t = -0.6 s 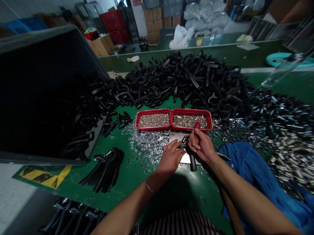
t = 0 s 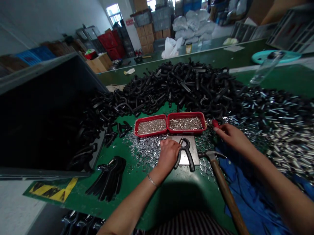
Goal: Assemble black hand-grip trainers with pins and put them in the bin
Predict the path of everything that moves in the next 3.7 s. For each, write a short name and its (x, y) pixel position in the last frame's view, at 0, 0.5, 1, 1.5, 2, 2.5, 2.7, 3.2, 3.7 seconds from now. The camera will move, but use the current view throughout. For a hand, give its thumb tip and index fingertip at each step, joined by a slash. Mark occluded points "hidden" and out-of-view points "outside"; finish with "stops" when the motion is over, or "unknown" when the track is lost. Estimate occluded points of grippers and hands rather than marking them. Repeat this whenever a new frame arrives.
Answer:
red-handled screwdriver: (216, 125) (211, 134) stops
wooden-handled claw hammer: (224, 186) (224, 186) (228, 191) (227, 193) (226, 192) (227, 190) (227, 191) (241, 189) (203, 163)
black hand-grip trainer: (185, 150) (187, 150) (184, 152) (185, 151) (185, 151) (185, 150) (185, 151) (184, 152) (183, 157)
left hand: (182, 148)/(182, 147) (182, 148)/(182, 148) (181, 149)/(182, 148) (181, 146)/(181, 147) (176, 147)/(177, 148) (181, 148)/(180, 149) (181, 149)/(180, 149) (180, 153)/(177, 147) (180, 155)/(175, 148)
right hand: (215, 129)/(219, 131) (223, 177)/(222, 176) (221, 181)/(218, 175) (219, 182)/(216, 176) (218, 182)/(217, 176) (219, 182)/(217, 175) (218, 182)/(217, 174) (223, 172)/(220, 175) (197, 158)/(201, 163)

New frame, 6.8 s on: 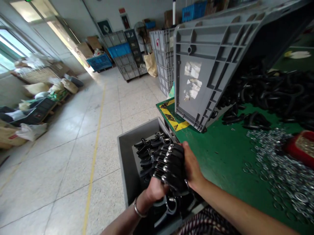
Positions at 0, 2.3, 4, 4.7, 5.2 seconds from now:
left hand: (174, 178)/(176, 174) (256, 140)/(268, 133) outside outside outside

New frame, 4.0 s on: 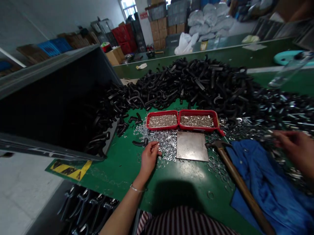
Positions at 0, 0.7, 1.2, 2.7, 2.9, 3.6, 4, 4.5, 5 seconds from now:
black grip handle with pivot: (140, 142) (140, 142) (140, 142) (140, 142) (140, 142) (150, 136) (193, 155) (194, 155) (194, 168)
small metal spring: hidden hidden hidden (199, 152) (199, 152) (201, 150) (206, 148) (206, 147) (201, 154)
left hand: (159, 145)/(159, 143) (194, 150)/(193, 149) (206, 152)/(208, 152) (198, 153)/(197, 152) (195, 155)/(198, 153) (152, 140)/(152, 131) (197, 148)/(196, 144) (196, 145)/(195, 142) (208, 158)/(206, 155)
right hand: (273, 133)/(275, 138) (233, 134)/(230, 132) (230, 124)/(229, 123) (203, 149)/(203, 153) (203, 148)/(201, 148) (205, 146)/(204, 144) (209, 146)/(209, 144) (212, 145)/(212, 144) (205, 146)/(203, 148)

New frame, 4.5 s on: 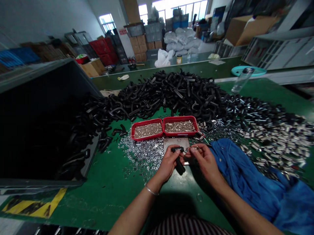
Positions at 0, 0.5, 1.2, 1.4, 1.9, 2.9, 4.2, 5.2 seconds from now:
black grip handle with pivot: (179, 161) (180, 174) (165, 153) (169, 153) (175, 154) (174, 157) (175, 152) (175, 155)
small metal spring: (188, 151) (185, 158) (161, 144) (165, 144) (169, 144) (166, 143) (179, 153) (174, 150)
left hand: (179, 151)/(179, 148) (190, 162)/(190, 159) (166, 144)/(167, 147) (170, 144)/(171, 145) (174, 144)/(176, 146) (172, 142)/(172, 146) (179, 147)/(177, 150) (178, 150)/(178, 151)
right hand: (193, 148)/(193, 147) (187, 151)/(186, 152) (179, 145)/(178, 145) (176, 148)/(174, 149) (178, 154)/(177, 151) unknown

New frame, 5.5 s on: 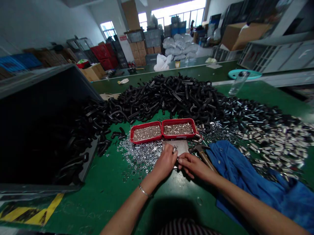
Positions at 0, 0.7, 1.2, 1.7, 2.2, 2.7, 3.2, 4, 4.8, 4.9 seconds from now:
wooden-handled claw hammer: (209, 163) (217, 174) (217, 176) (216, 176) (215, 177) (222, 167) (209, 164) (204, 159) stops
black grip handle with pivot: (176, 157) (172, 154) (172, 154) (175, 154) (175, 154) (174, 154) (174, 154) (172, 152) stops
left hand: (177, 153)/(177, 153) (172, 129)/(173, 130) (172, 128)/(173, 129) (174, 147)/(172, 149) (175, 147)/(173, 149) (181, 161)/(175, 142) (179, 162)/(172, 141) (167, 151)/(163, 140) (159, 111)/(155, 107) (158, 113)/(156, 109)
right hand: (179, 160)/(179, 161) (210, 171)/(207, 163) (208, 166)/(206, 157) (206, 163)/(205, 155) (205, 162)/(205, 156) (206, 155)/(205, 157) (196, 158)/(192, 154) (178, 148)/(177, 147) (178, 144)/(177, 145) (178, 144)/(177, 144)

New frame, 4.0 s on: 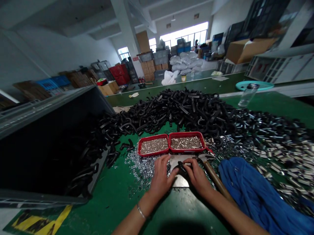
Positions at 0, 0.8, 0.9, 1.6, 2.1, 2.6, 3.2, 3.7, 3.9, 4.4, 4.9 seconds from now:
black grip handle with pivot: (180, 168) (179, 167) (178, 166) (185, 168) (189, 178) (187, 180) (189, 185) (189, 188) (189, 188) (188, 193) (186, 194)
black hooked grip handle: hidden hidden hidden (156, 122) (178, 167) (167, 170) (173, 176) (177, 177) (179, 174) (180, 173) (182, 173)
small metal spring: hidden (188, 162) (188, 162) (187, 156) (188, 159) (187, 162) (187, 166) (185, 167) (186, 167) (185, 172) hidden
left hand: (175, 166)/(170, 154) (166, 123)/(162, 118) (166, 125)/(163, 121) (162, 121)/(159, 120) (177, 172)/(174, 159) (173, 170)/(170, 162) (174, 164)/(178, 169) (183, 165)/(183, 171) (185, 165)/(185, 170) (188, 175)/(182, 172) (192, 185)/(183, 171)
right hand: (186, 164)/(185, 163) (186, 159)/(185, 160) (186, 159)/(185, 159) (191, 155)/(187, 155) (191, 157)/(188, 162) (189, 161)/(186, 162) (187, 164)/(188, 168) (186, 167)/(189, 171) (187, 167)/(189, 171) (186, 171)/(186, 177) (183, 169)/(184, 169)

